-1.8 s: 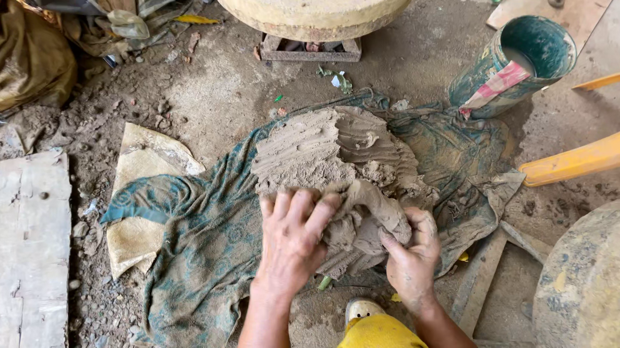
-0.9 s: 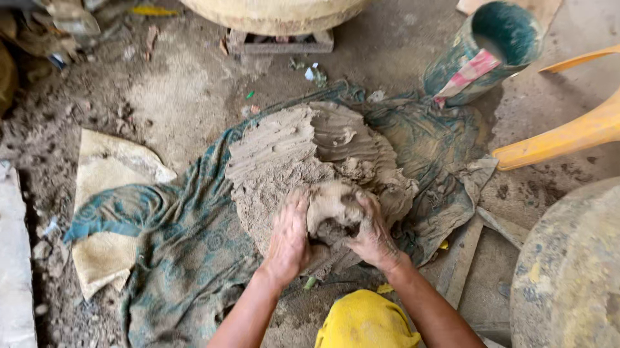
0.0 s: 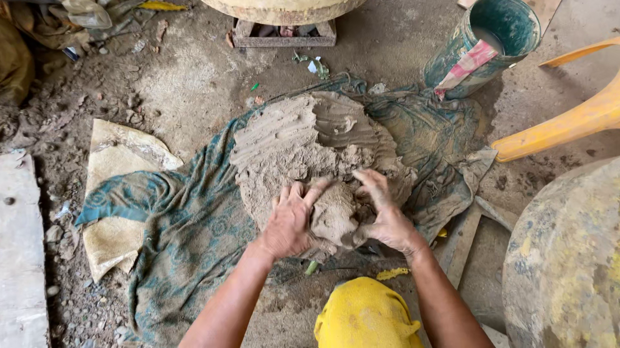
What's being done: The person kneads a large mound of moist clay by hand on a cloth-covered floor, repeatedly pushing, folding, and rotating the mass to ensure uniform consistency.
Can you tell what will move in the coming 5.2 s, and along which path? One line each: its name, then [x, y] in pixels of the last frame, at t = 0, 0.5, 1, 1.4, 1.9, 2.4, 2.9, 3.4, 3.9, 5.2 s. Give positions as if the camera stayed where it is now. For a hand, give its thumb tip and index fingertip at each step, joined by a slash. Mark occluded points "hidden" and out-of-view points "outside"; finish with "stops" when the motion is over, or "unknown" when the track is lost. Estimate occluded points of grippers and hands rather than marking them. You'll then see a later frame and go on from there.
kneaded lump of grey clay: [334, 213] [331, 169] [333, 208] [332, 169] [332, 209] [330, 166] [332, 197] [330, 163] [332, 172] [315, 186]
left hand: [324, 252]/[325, 178] [312, 169]/[312, 152] [322, 240]/[317, 171] [306, 171]/[315, 146] [329, 242]/[309, 162] [306, 164]/[311, 145] [324, 223]/[310, 164] [308, 160]/[311, 152] [323, 198]/[301, 160] [287, 208]/[281, 180]
right hand: [348, 240]/[357, 174] [341, 170]/[343, 154] [326, 245]/[348, 187] [330, 182]/[344, 152] [337, 244]/[354, 183] [334, 173]/[342, 140] [339, 227]/[359, 171] [340, 164]/[337, 141] [338, 173]/[345, 155] [332, 163]/[347, 143]

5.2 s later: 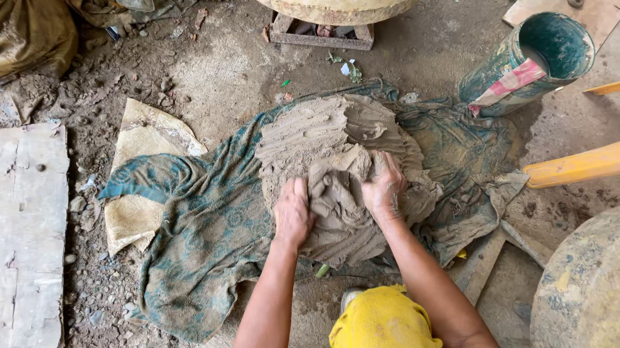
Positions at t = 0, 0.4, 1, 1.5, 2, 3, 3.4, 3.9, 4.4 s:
kneaded lump of grey clay: [337, 191] [343, 201] [369, 217] [527, 117] [450, 139] stops
green leaf stalk: [323, 272] [323, 272] [323, 272] [323, 272] [323, 272] [323, 272] [323, 272] [323, 272] [295, 289]
left hand: [306, 210]/[304, 181] [305, 222]/[302, 204] [315, 222]/[272, 184] [342, 209]/[320, 175] [343, 207]/[323, 175] [312, 231]/[264, 200] [313, 270]/[302, 266] [297, 280]/[283, 265] [283, 294]/[290, 283]
right hand: [356, 171]/[375, 152] [365, 208]/[381, 200] [432, 231]/[449, 218] [578, 118]/outside [444, 150]/[477, 137] [427, 171]/[432, 168] stops

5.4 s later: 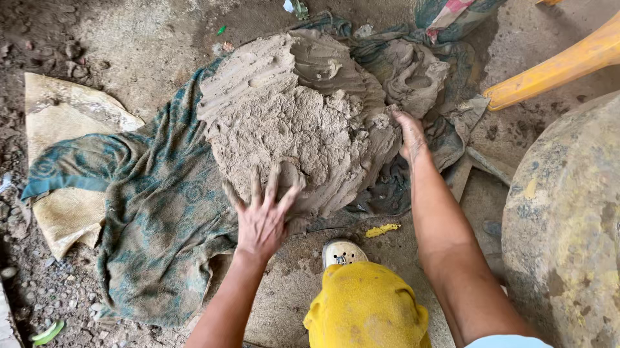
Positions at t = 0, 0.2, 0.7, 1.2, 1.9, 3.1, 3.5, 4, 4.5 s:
small chunk of grey clay: [386, 126] [386, 132] [375, 170] [267, 153] stops
left hand: [298, 218]/[301, 178] [294, 198]/[305, 172] [303, 205]/[308, 169] [222, 212]/[200, 222] [306, 202]/[287, 223] [324, 200]/[301, 211] [310, 197]/[308, 196] [313, 209]/[286, 215] [293, 218]/[298, 224]
right hand: [392, 113]/[399, 113] [390, 119]/[397, 118] [375, 148]/[377, 155] [339, 155]/[344, 147] [336, 183]/[346, 190] [332, 183]/[368, 192] [349, 190]/[351, 199] [349, 187]/[351, 190] [348, 201]/[348, 192]

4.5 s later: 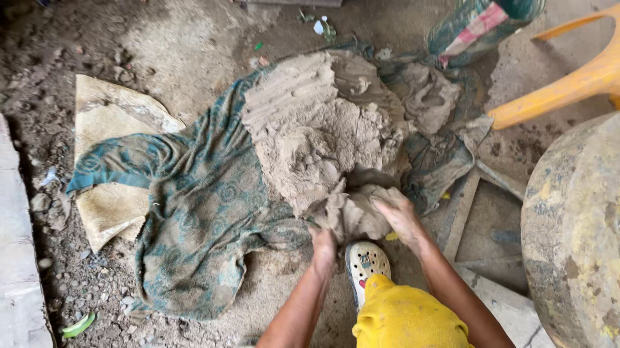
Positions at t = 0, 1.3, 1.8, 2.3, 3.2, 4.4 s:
kneaded lump of grey clay: [358, 213] [323, 163] [318, 167] [321, 157] [319, 162] [312, 169]
left hand: [319, 218]/[320, 225] [272, 204]/[226, 175] [311, 173]/[284, 130] [319, 166]/[290, 123] [316, 161]/[265, 138] [289, 158]/[277, 145]
right hand: [375, 200]/[373, 194] [381, 173]/[376, 154] [340, 167]/[333, 117] [341, 161]/[341, 114] [323, 137]/[325, 103] [319, 139]/[326, 107]

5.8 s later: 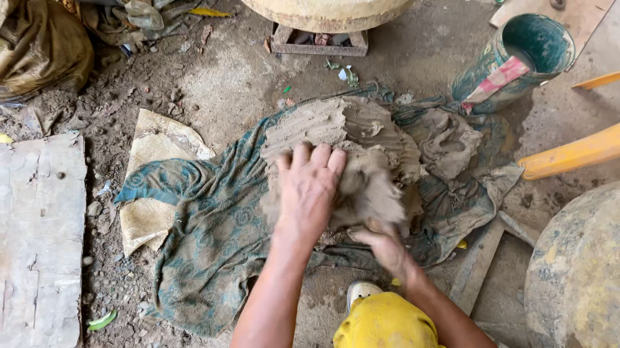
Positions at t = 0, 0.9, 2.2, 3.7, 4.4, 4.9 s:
kneaded lump of grey clay: [349, 191] [330, 179] [335, 171] [337, 185] [347, 205] [341, 187]
left hand: [323, 187]/[334, 162] [302, 186]/[299, 163] [312, 167]/[313, 151] [324, 181]/[322, 169] [326, 208]/[331, 181] [327, 172]/[322, 171]
right hand: [351, 224]/[357, 206] [341, 179]/[349, 156] [348, 170]/[350, 137] [350, 186]/[344, 166] [349, 226]/[349, 182] [358, 173]/[349, 158]

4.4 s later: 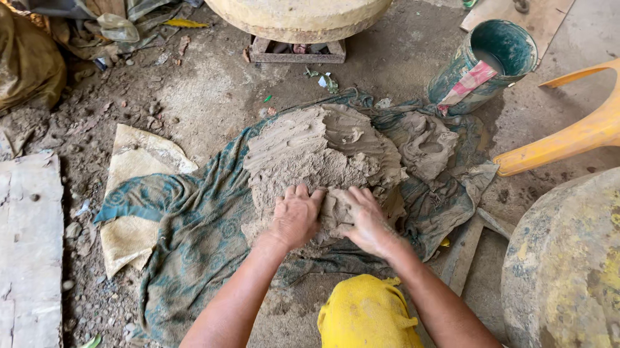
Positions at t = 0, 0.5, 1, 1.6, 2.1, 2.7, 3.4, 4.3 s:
kneaded lump of grey clay: [331, 211] [326, 192] [305, 211] [315, 235] [333, 219] [320, 228] [312, 167] [311, 168]
left hand: [312, 215]/[316, 188] [311, 179]/[307, 178] [287, 236]/[257, 203] [277, 249]/[268, 231] [318, 209]/[346, 165] [331, 271]/[293, 205] [302, 186]/[278, 152] [294, 177]/[288, 162]
right hand: [335, 231]/[333, 189] [342, 179]/[334, 164] [341, 196]/[338, 171] [354, 230]/[355, 217] [344, 235]/[342, 215] [331, 265]/[343, 193] [312, 191]/[333, 145] [317, 176]/[340, 146]

